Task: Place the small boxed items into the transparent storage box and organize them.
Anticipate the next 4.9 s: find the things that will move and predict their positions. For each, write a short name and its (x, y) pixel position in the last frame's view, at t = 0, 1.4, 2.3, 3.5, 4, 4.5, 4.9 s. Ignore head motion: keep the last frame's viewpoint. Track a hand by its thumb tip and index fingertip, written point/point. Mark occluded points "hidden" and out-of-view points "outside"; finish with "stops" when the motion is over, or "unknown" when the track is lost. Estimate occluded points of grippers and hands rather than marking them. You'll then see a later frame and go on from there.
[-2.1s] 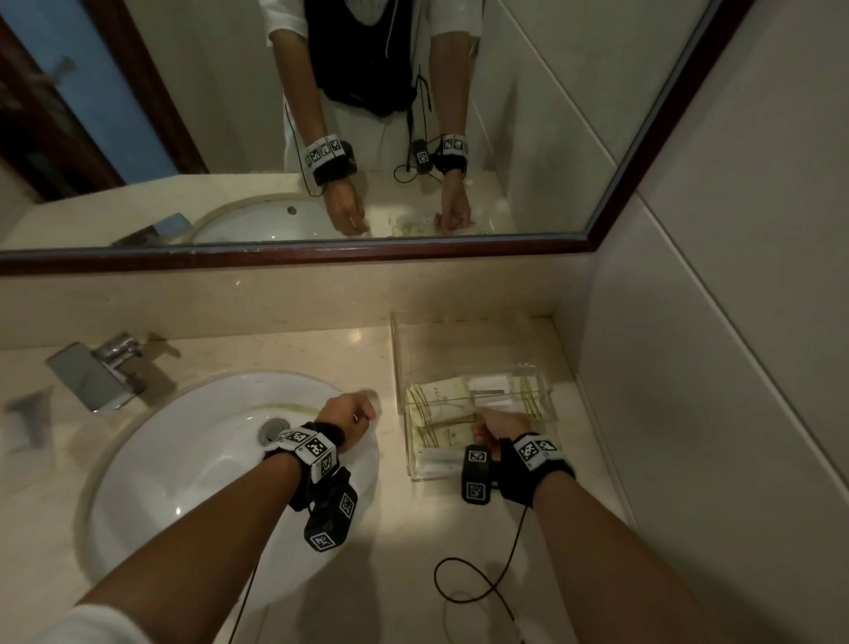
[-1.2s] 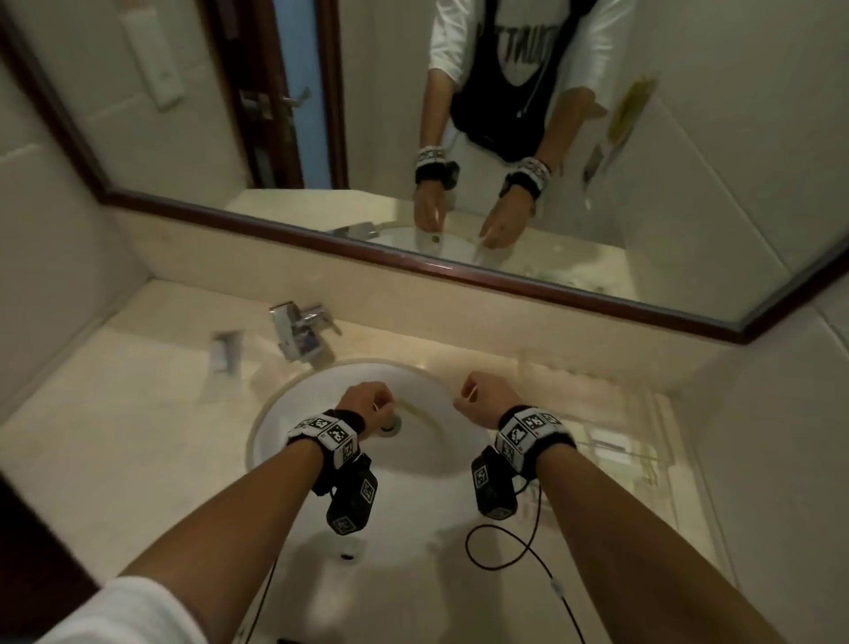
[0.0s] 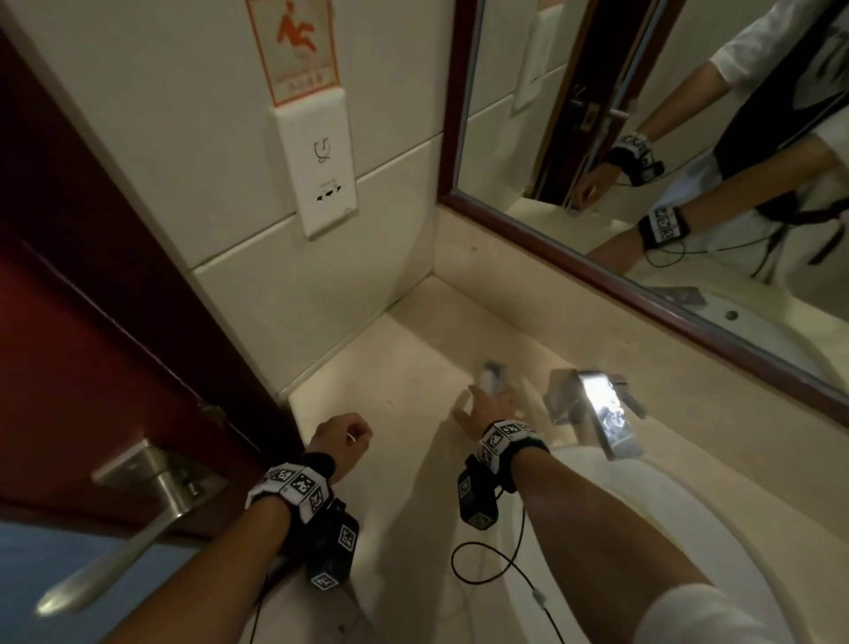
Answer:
small clear packet with grey tube: (494, 385) outside outside outside outside outside outside
left hand: (367, 435)/(370, 438) (713, 613)/(722, 622) outside outside outside outside outside
right hand: (455, 413)/(471, 392) outside outside outside outside outside outside

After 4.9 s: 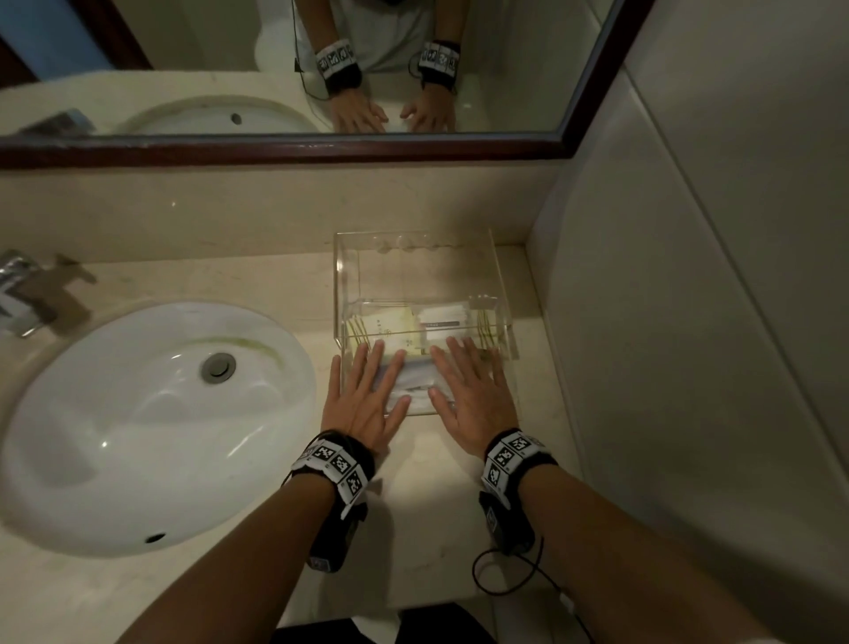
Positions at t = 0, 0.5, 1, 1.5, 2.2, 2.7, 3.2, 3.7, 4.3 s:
transparent lidded storage box: (422, 337) (422, 337) (422, 337) (422, 337) (422, 337) (422, 337) (423, 336) (421, 319) (420, 300)
left hand: (407, 395)/(397, 351) (394, 399)/(376, 360) (393, 391)/(377, 354) (397, 393)/(380, 356) (420, 391)/(415, 345) (414, 390)/(406, 342) (416, 415)/(404, 349) (406, 391)/(395, 337) (396, 369)/(402, 328)
right hand: (433, 389)/(437, 347) (455, 383)/(472, 352) (457, 377)/(475, 362) (458, 370)/(473, 355) (426, 383)/(435, 341) (439, 381)/(449, 335) (438, 423)/(447, 352) (446, 386)/(450, 337) (458, 367)/(454, 331)

